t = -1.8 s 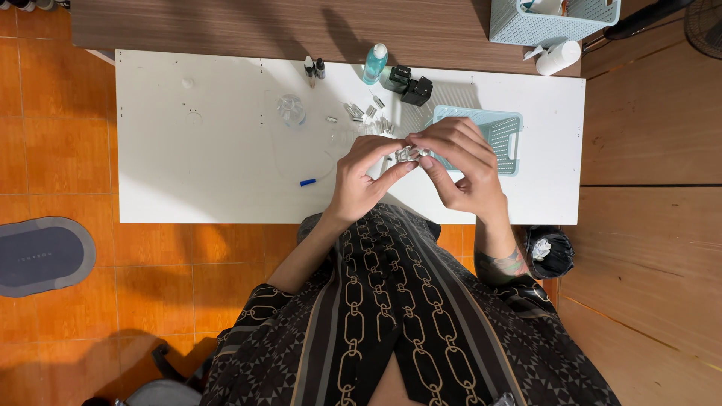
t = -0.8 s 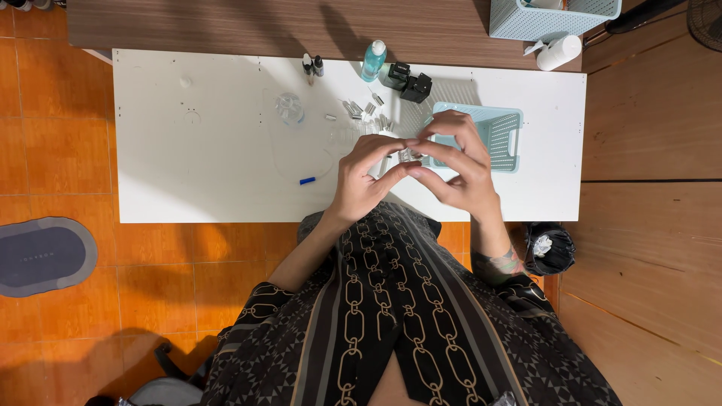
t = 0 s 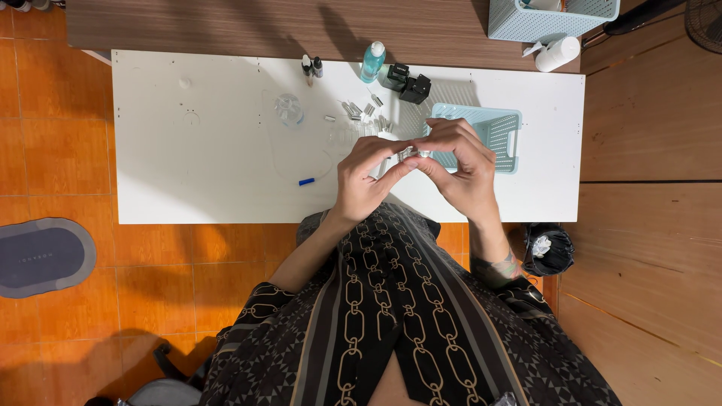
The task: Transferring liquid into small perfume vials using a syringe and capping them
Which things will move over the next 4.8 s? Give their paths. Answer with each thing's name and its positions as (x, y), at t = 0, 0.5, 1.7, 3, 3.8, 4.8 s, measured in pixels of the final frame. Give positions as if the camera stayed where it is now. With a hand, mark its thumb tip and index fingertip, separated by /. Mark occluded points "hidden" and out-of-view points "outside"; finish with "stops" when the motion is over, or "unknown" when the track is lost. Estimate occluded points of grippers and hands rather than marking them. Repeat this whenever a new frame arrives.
small glass perfume vial with silver cap: (413, 152) (411, 156) (423, 153) (436, 148) (476, 128) (463, 122)
left hand: (414, 163)/(412, 142) (413, 163)/(412, 145) (429, 160)/(425, 140) (432, 161)/(429, 141) (318, 149)/(308, 124) (318, 156)/(300, 135)
right hand: (405, 158)/(416, 144) (408, 166)/(407, 141) (427, 153)/(428, 135) (436, 154)/(441, 134) (464, 130)/(465, 122) (457, 131)/(455, 126)

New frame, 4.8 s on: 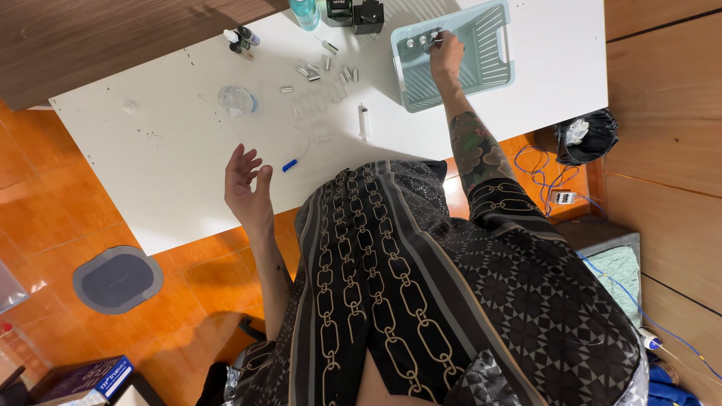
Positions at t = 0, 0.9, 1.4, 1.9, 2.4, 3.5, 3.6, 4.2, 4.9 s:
small glass perfume vial with silver cap: (435, 39) (442, 43) (408, 53) stops
clear plastic syringe: (364, 122) (364, 122) (364, 122) (364, 122) (364, 122) (374, 139) (372, 144) (385, 128) (389, 110)
clear tube with blue adapter: (290, 165) (290, 165) (290, 165) (290, 165) (290, 165) (290, 165) (292, 170) (280, 147) (267, 151)
left hand: (267, 163)/(241, 146) (282, 166)/(252, 149) (280, 153)/(274, 146) (311, 177)/(307, 171) (324, 174)/(320, 169) (306, 123)/(301, 131) (306, 124)/(302, 132) (285, 141)/(285, 138) (277, 137)/(282, 133)
right hand: (437, 47)/(433, 41) (435, 51)/(441, 40) (447, 103)/(436, 94) (361, 144)/(361, 124) (381, 149)/(372, 139) (382, 157)/(371, 139) (378, 162)/(369, 143) (401, 143)/(382, 124) (387, 122)/(376, 107)

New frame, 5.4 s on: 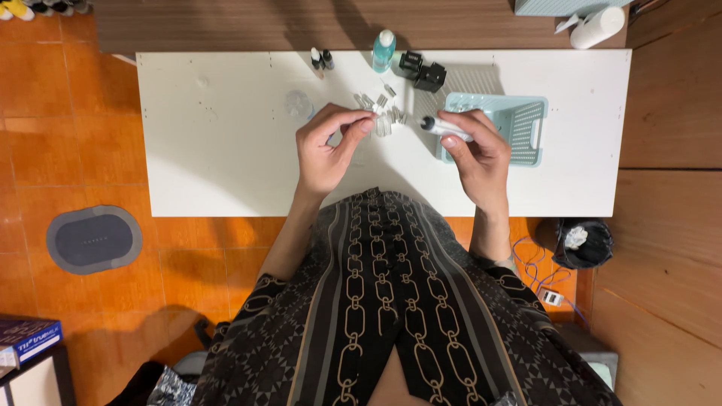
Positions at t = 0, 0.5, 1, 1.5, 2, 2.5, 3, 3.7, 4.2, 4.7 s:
clear plastic syringe: (447, 129) (437, 133) (434, 133) (439, 136) (439, 140) (450, 135) (480, 122) (484, 121) stops
clear tube with blue adapter: (370, 117) (389, 119) (391, 121) (401, 124) (403, 130) (357, 144) (384, 123) (378, 143) (376, 139) (372, 133)
left hand: (372, 121)/(373, 114) (387, 122)/(390, 113) (388, 128)/(393, 117) (392, 129)/(399, 122) (397, 133)/(404, 126) (402, 145)/(404, 115) (374, 138)/(392, 133) (374, 148)/(386, 142) (376, 150)/(382, 137) (375, 139)/(378, 125)
right hand: (443, 135)/(441, 113) (435, 138)/(438, 118) (432, 139)/(432, 123) (438, 141)/(435, 124) (436, 146)/(435, 128) (445, 142)/(447, 126) (480, 123)/(487, 115) (482, 121)/(490, 113) stops

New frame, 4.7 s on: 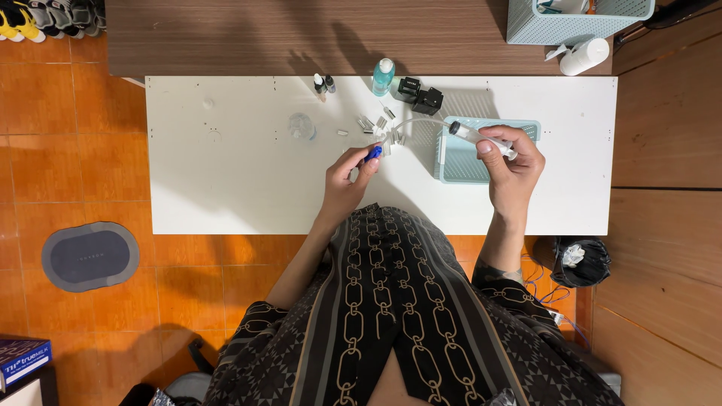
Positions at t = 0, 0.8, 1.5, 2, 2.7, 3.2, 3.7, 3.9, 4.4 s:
clear plastic syringe: (481, 139) (479, 137) (481, 131) (471, 136) (469, 136) (471, 135) (467, 138) (461, 143) (425, 157)
clear tube with blue adapter: (373, 152) (372, 149) (366, 145) (364, 140) (372, 136) (372, 136) (369, 148) (383, 148) (354, 162)
left hand: (376, 159)/(378, 146) (374, 158)/(376, 143) (383, 155)/(374, 134) (373, 139)/(373, 129) (375, 145)/(379, 130) (370, 146)/(373, 123) (378, 156)/(366, 123) (383, 152)/(363, 115) (404, 153)/(409, 135)
right hand: (480, 139)/(487, 133) (478, 135)/(484, 127) (483, 129)/(485, 123) (473, 133)/(476, 126) (470, 133)/(472, 127) (473, 131)/(474, 126) (469, 134)/(470, 127) (460, 139)/(462, 131) (423, 165)/(431, 140)

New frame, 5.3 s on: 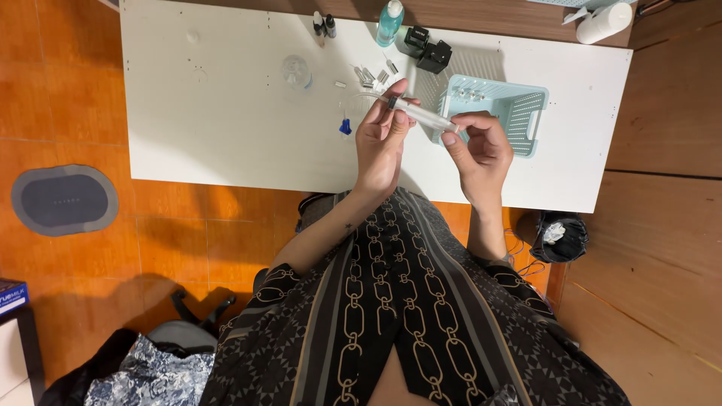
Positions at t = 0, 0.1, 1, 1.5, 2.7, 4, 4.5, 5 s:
clear plastic syringe: (423, 115) (421, 114) (441, 89) (440, 93) (437, 98) (431, 97) stops
clear tube with blue adapter: (345, 126) (341, 122) (355, 95) (351, 96) (349, 93) stops
left hand: (402, 111)/(402, 84) (401, 110)/(406, 85) (418, 85)/(425, 65) (415, 87)/(424, 68) (408, 88)/(417, 70) (398, 84)/(405, 66) (394, 87)/(402, 69) (392, 86)/(398, 69)
right hand: (445, 132)/(457, 118) (443, 134)/(453, 125) (468, 102)/(475, 99) (469, 106)/(478, 107) (478, 118)/(491, 121) (482, 123)/(496, 125) stops

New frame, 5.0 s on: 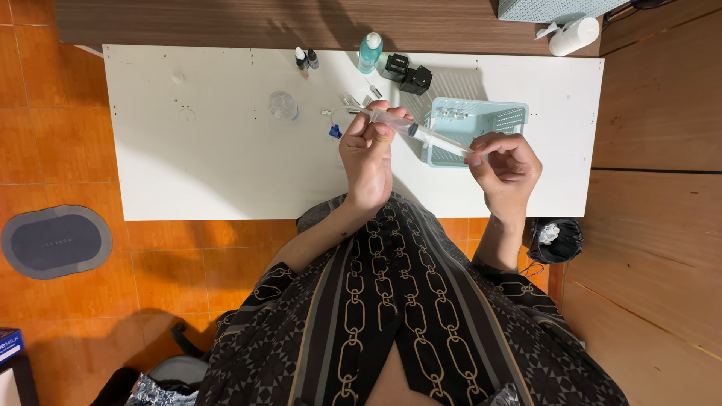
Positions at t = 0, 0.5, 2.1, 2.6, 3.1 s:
left hand: (380, 124)/(385, 106) (379, 124)/(384, 107) (360, 119)/(365, 97) (365, 122)/(367, 99) (368, 121)/(371, 98)
right hand: (468, 153)/(481, 154) (470, 154)/(482, 155) (496, 165)/(494, 152) unknown

